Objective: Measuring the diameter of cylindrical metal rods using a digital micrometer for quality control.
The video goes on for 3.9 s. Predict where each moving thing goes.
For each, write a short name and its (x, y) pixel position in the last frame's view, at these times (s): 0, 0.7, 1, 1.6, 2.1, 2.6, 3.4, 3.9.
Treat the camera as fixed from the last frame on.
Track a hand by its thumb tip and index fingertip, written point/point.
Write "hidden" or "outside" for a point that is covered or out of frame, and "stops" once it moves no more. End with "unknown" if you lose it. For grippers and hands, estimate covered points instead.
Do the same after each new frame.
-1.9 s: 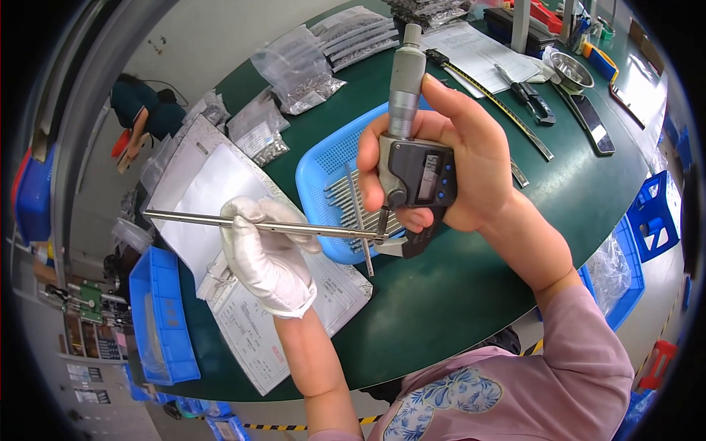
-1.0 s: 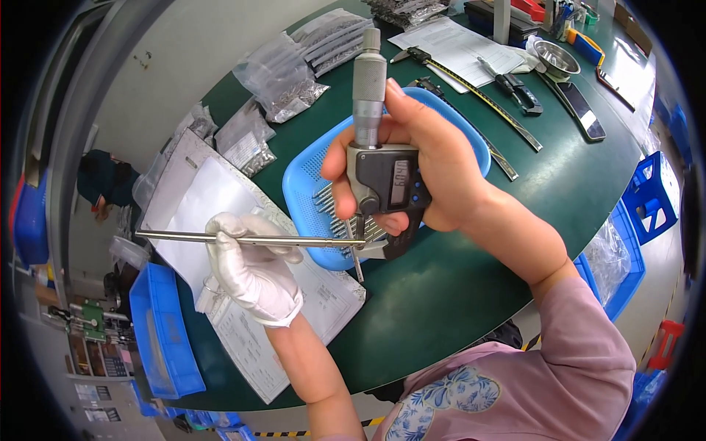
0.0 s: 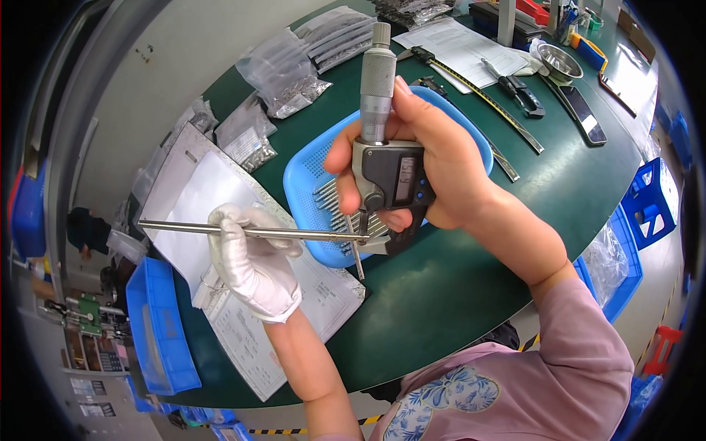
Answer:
steel rod: (254, 232) (260, 232) (259, 230) (264, 229) (264, 229) (268, 228) (271, 233) (272, 235)
left hand: (216, 219)/(240, 210) (221, 218)/(245, 210) (222, 217)/(246, 210) (229, 216)/(254, 209) (231, 215)/(257, 209) (231, 211)/(262, 216) (231, 217)/(256, 218) (222, 218)/(249, 223)
right hand: (403, 74)/(336, 164) (393, 78)/(339, 177) (401, 74)/(334, 164) (394, 77)/(341, 174) (400, 76)/(335, 164) (396, 78)/(337, 171) (390, 76)/(336, 167) (388, 82)/(330, 172)

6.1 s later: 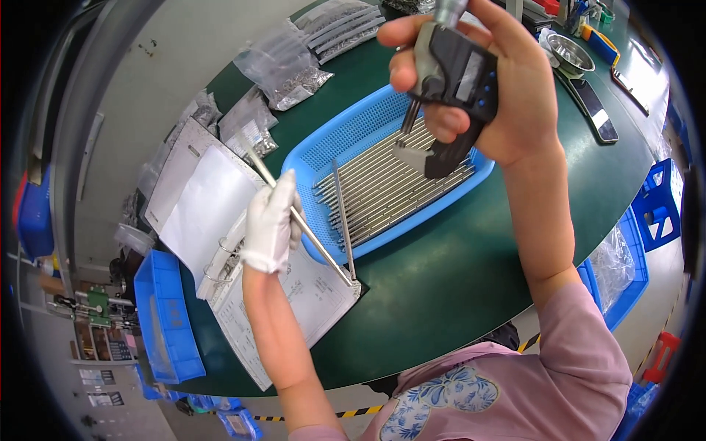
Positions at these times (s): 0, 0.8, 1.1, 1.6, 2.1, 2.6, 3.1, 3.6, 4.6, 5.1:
digital micrometer: (452, 72) (487, 37) (485, 36) (470, 39) (403, 103) (380, 138) (372, 146) (367, 153) stops
steel rod: (296, 215) (333, 225) stops
steel rod: hidden hidden hidden (384, 128) (243, 218) (258, 223) stops
left hand: (273, 170)/(294, 202) (333, 169)/(318, 180) (364, 157)/(358, 151) (373, 143)/(369, 139) (188, 220)/(205, 215) (212, 223)/(226, 223) (218, 221)/(229, 229) (211, 222)/(227, 223) stops
right hand: (511, 6)/(416, 49) outside outside outside (411, 24)/(355, 92) (381, 57)/(329, 142) (362, 57)/(327, 153) (360, 63)/(322, 160) (360, 66)/(322, 164) (363, 63)/(320, 158)

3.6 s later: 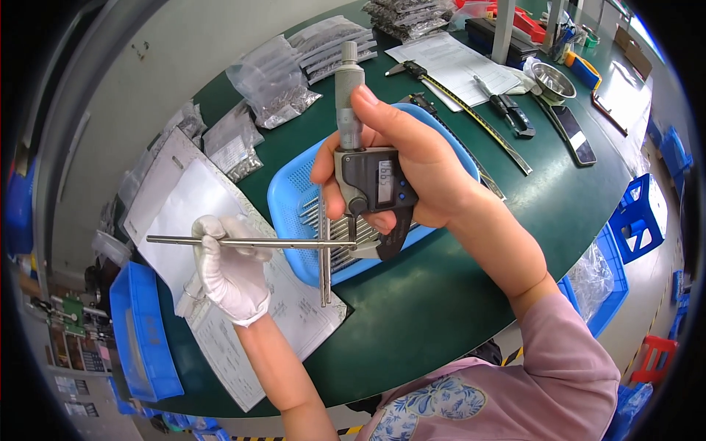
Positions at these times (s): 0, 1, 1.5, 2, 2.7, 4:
left hand: (202, 235)/(218, 237) (199, 239)/(217, 236) (202, 236)/(221, 235) (257, 229)/(274, 233) (256, 228)/(274, 234) (250, 227)/(272, 235)

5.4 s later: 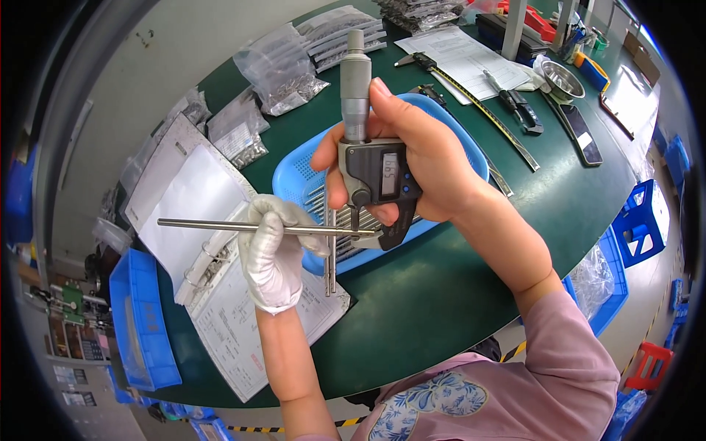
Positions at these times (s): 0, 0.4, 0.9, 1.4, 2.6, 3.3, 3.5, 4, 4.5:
digital micrometer: (372, 166) (373, 167) (372, 167) (373, 170) (369, 172) (440, 101) (483, 79) (448, 60) (441, 55)
steel rod: (268, 228) (267, 227) (270, 227) (271, 230) (273, 237) (261, 240) (303, 244) (310, 249) (314, 245)
left hand: (268, 213)/(286, 220) (274, 213)/(289, 218) (275, 213)/(291, 218) (262, 208)/(291, 220) (248, 215)/(286, 225) (258, 204)/(272, 251) (308, 226)/(300, 259) (358, 172)/(345, 169) (342, 172)/(337, 163)
right hand: (377, 83)/(323, 169) (376, 81)/(325, 168) (377, 83)/(324, 169) (374, 84)/(330, 175) (363, 87)/(327, 176) (469, 20)/(390, 72) (520, 11)/(445, 31) (502, 7)/(424, 34) (474, 5)/(410, 42)

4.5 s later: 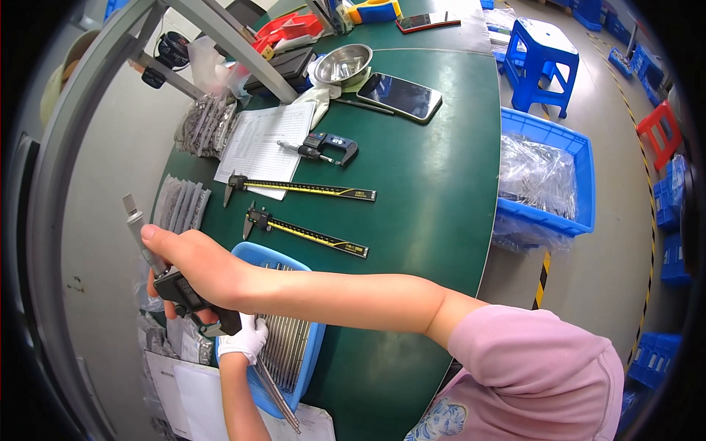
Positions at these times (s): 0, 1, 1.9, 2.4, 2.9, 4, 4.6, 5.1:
digital micrometer: (180, 287) (216, 362) (222, 361) (220, 366) (217, 372) stops
left hand: (261, 323)/(254, 317) (194, 428)/(198, 415) (200, 429)/(207, 419) stops
right hand: (151, 223)/(164, 294) (169, 315)/(200, 370) (179, 315)/(202, 373) (173, 320)/(203, 377) (167, 328)/(206, 381) (167, 329)/(208, 379) (173, 323)/(205, 376) (168, 331)/(209, 380)

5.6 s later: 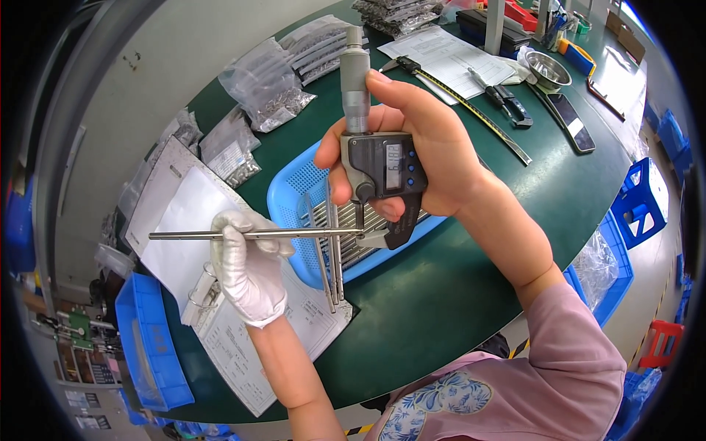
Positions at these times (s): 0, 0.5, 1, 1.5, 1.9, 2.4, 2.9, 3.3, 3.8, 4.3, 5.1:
digital micrometer: (374, 161) (374, 162) (372, 162) (372, 164) (372, 165) (372, 164) (372, 166) (370, 167) (410, 122) (437, 92) (462, 69)
steel rod: (258, 234) (263, 233) (256, 235) (260, 236) (263, 235) (264, 238) (260, 240) (267, 239) (307, 246) (343, 241) (395, 221)
left hand: (221, 230)/(243, 226) (226, 228)/(247, 226) (232, 226)/(250, 226) (227, 230)/(248, 226) (236, 227)/(256, 225) (234, 228)/(255, 226) (241, 226)/(261, 224) (226, 225)/(256, 224) (305, 221)/(300, 252) (313, 213)/(299, 229) (368, 162)/(359, 159)
right hand: (378, 71)/(329, 164) (370, 77)/(332, 169) (373, 75)/(329, 165) (374, 76)/(327, 170) (374, 76)/(328, 169) (375, 77)/(327, 169) (373, 77)/(326, 173) (374, 73)/(324, 167) (426, 30)/(350, 100) (464, 13)/(388, 56) (503, 7)/(425, 31)

